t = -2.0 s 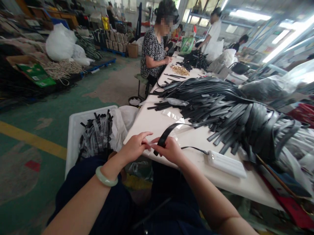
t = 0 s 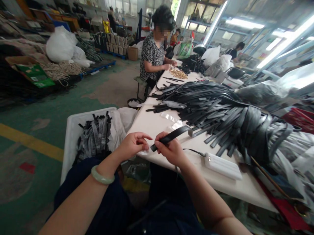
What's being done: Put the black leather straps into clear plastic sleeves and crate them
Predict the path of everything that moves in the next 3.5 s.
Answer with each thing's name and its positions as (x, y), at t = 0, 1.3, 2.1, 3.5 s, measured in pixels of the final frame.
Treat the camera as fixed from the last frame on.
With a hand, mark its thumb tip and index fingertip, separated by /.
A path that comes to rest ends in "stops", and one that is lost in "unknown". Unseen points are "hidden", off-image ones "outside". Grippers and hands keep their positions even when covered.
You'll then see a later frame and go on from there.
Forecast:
black leather strap: (181, 131) (179, 162) (180, 143) (160, 167)
clear plastic sleeve: (145, 153) (142, 204) (156, 173) (138, 222)
left hand: (150, 149)/(152, 141) (146, 199)/(147, 181) (164, 174)/(163, 161) (149, 190)/(151, 194)
right hand: (155, 142)/(156, 142) (150, 194)/(148, 196) (164, 160)/(158, 165) unknown

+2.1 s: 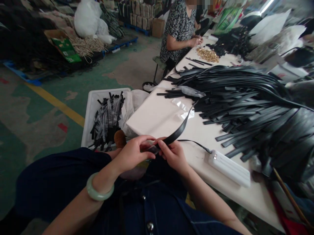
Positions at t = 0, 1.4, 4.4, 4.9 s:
black leather strap: (180, 131) (153, 149) hidden hidden
clear plastic sleeve: (147, 153) (123, 187) hidden hidden
left hand: (155, 156)/(157, 145) (139, 166)/(140, 170) unknown

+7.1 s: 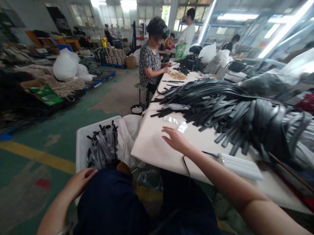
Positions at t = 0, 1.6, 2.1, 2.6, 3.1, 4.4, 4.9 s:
clear plastic sleeve: (176, 123) (169, 141) (161, 165) (160, 161) (151, 166) (148, 173) (151, 173)
black leather strap: hidden hidden hidden hidden (223, 114) (199, 142) (194, 143)
left hand: (98, 169)/(96, 171) (121, 148)/(121, 147) (171, 160)/(170, 151) (165, 153)/(167, 147) (158, 146)/(160, 143) (154, 151)/(160, 147) (154, 151)/(161, 142)
right hand: (161, 138)/(159, 132) (227, 133)/(225, 133) (171, 154)/(168, 147) (173, 150)/(171, 147) (219, 105)/(219, 106) (170, 157)/(167, 157) (158, 154)/(163, 161)

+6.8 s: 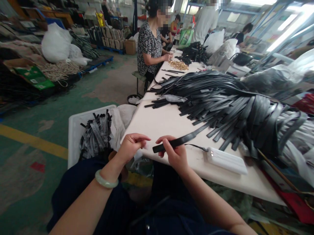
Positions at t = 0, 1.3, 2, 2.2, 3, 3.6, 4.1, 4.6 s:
clear plastic sleeve: (138, 159) (143, 162) (148, 164) (148, 165) (150, 163) (152, 158) (155, 153) (179, 158)
black leather strap: (189, 136) (184, 134) (185, 134) (181, 135) (171, 134) (166, 146) (158, 151) (172, 162)
left hand: (146, 143)/(150, 140) (153, 147)/(155, 140) (159, 159)/(160, 144) (160, 156)/(158, 139) (162, 145)/(156, 130) (161, 148)/(156, 131) (160, 148)/(157, 133) (146, 193)/(159, 175)
right hand: (164, 139)/(159, 143) (159, 139)/(158, 143) (160, 144)/(152, 142) (171, 140)/(160, 137) unknown

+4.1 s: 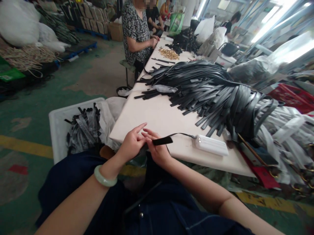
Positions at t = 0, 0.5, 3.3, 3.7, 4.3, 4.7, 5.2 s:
clear plastic sleeve: (145, 144) (168, 147) (67, 135) hidden hidden hidden hidden
black leather strap: (148, 142) (161, 151) (66, 133) hidden hidden hidden hidden
clear plastic sleeve: (164, 89) (164, 89) (164, 89) (164, 89) (146, 109) (132, 146) (116, 163)
left hand: (150, 139)/(147, 124) (135, 182)/(149, 165) (61, 159)/(63, 161) (102, 127)/(106, 124) (132, 111)/(132, 118) (127, 111)/(128, 113) (131, 132)/(130, 129)

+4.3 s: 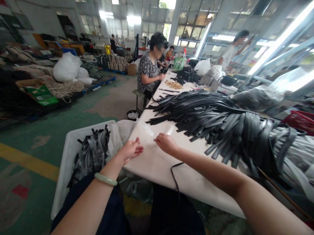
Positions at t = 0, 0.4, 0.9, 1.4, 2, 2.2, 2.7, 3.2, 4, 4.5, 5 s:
clear plastic sleeve: (155, 134) (140, 174) (123, 193) (134, 179) (136, 177) (137, 177) (142, 168) (141, 172) (144, 172) (139, 173) (136, 177)
left hand: (142, 137)/(142, 144) (137, 137)/(138, 139) (141, 159)/(139, 156) (145, 165)/(144, 163) (150, 162)/(145, 164) (151, 160)/(143, 164) (154, 156)/(149, 158) (154, 155)/(152, 154) (157, 158)/(154, 161) (152, 157)/(145, 160) (150, 161)/(141, 163)
right hand: (156, 140)/(158, 141) (143, 208)/(150, 208) (148, 163)/(147, 164) (140, 168)/(146, 160) (148, 167)/(149, 157) (151, 166)/(150, 160) (155, 162)/(154, 161) (156, 166)/(154, 164) (154, 163)/(153, 169) (204, 119)/(205, 121) unknown

